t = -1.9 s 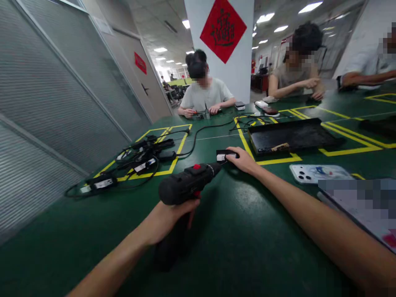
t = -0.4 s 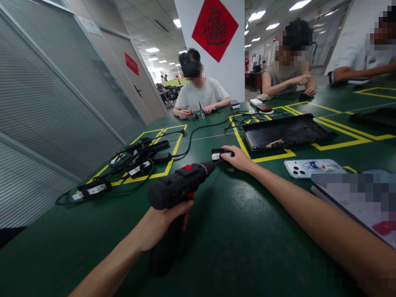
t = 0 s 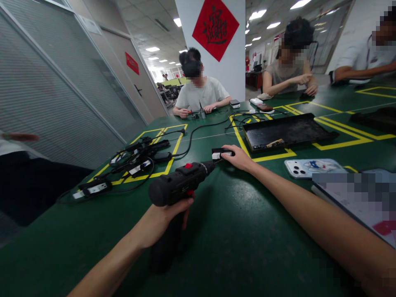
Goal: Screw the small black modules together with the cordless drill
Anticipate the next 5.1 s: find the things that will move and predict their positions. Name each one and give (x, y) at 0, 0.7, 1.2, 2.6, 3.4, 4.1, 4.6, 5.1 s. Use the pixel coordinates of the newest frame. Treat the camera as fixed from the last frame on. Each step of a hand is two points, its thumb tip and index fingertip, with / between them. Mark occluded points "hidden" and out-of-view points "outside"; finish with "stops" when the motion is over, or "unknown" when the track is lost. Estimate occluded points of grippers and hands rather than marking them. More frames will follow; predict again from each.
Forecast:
black cordless drill: (174, 199) (177, 199) (181, 200) (188, 202) (188, 201) (192, 205) (215, 227) (231, 224)
left hand: (193, 197)/(194, 209) (195, 199)/(197, 207) (198, 201)/(195, 216) (201, 206)/(201, 207) (201, 207)/(199, 209) (201, 209)/(197, 213) (207, 237)/(210, 211) (219, 251)/(229, 209)

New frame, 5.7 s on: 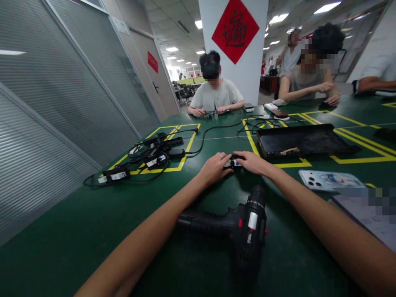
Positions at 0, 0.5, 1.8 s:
left hand: (234, 171)/(233, 156) (224, 170)/(227, 160) (168, 183)/(174, 171)

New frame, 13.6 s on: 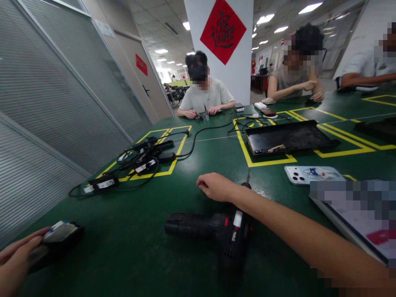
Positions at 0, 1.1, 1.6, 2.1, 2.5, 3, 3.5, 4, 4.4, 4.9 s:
small black module with white labels: hidden hidden hidden hidden (200, 171) (213, 167) stops
right hand: (201, 186)/(198, 188) (201, 186)/(197, 188) (201, 187)/(197, 188) (202, 187)/(197, 188) (208, 165)/(211, 158) (215, 173)/(213, 160) (215, 170)/(215, 160) stops

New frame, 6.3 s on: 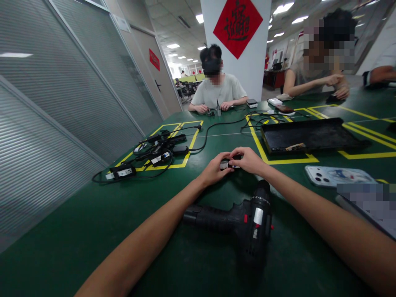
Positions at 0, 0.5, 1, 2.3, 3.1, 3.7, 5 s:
black cordless drill: (242, 221) (242, 221) (242, 221) (179, 193) (177, 193) (178, 194) (191, 194)
small black module with white labels: (230, 163) (231, 161) (231, 162) (232, 159) (233, 159) (232, 159) (236, 157)
left hand: (233, 170)/(233, 155) (222, 162)/(224, 149) (234, 234)/(245, 202) (185, 198)/(200, 192) (185, 201)/(198, 192) (187, 202)/(199, 192) (204, 202)/(203, 214)
right hand: (230, 162)/(229, 159) (232, 162)/(229, 157) (238, 141)/(237, 142) (231, 164)/(233, 151) (231, 164)/(233, 151) (231, 164)/(233, 151) (235, 162)/(236, 151)

